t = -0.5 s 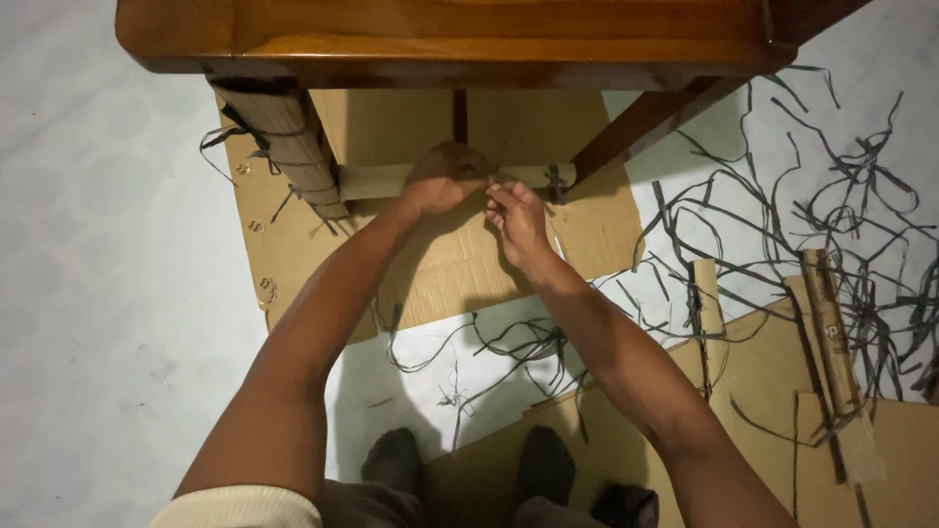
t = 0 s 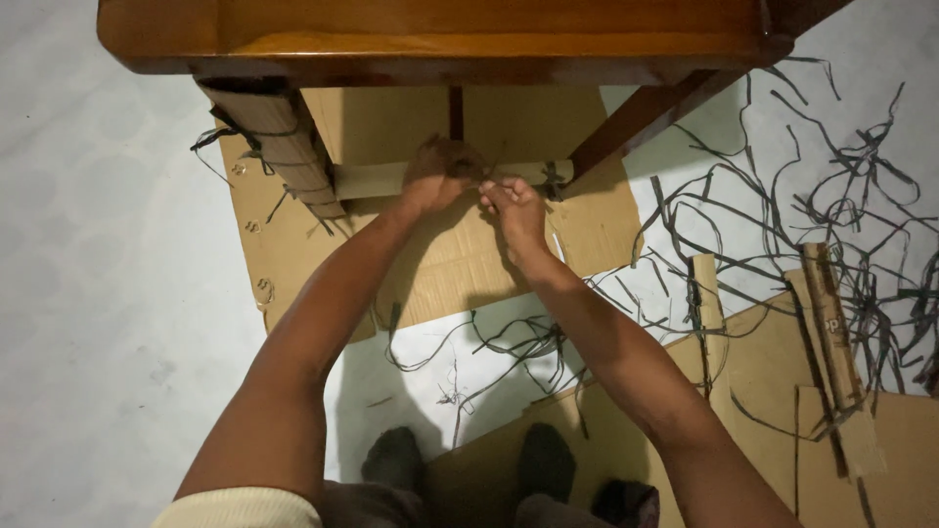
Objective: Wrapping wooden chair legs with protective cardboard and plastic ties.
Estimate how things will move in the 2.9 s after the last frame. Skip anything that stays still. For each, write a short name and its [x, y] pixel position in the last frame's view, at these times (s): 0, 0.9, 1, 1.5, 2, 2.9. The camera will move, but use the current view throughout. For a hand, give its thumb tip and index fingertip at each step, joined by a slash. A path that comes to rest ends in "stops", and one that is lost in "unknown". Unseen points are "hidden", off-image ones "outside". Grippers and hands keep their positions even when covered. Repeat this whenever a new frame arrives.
short knotted black plastic tie: [483, 176] [487, 185] [490, 188] [475, 178] [460, 167] [460, 167]
long black plastic tie: hidden hidden hidden [567, 286] [566, 273] [546, 238]
left hand: [482, 174]/[481, 177] [495, 170]/[480, 164] [492, 187]/[482, 170] [487, 197]/[470, 179] [517, 261]/[524, 246] [541, 236]/[537, 249]
right hand: [485, 187]/[490, 184] [496, 211]/[493, 214] [496, 216]/[493, 218] [576, 241]/[567, 237] [588, 279]/[583, 262] [554, 203]/[541, 182]

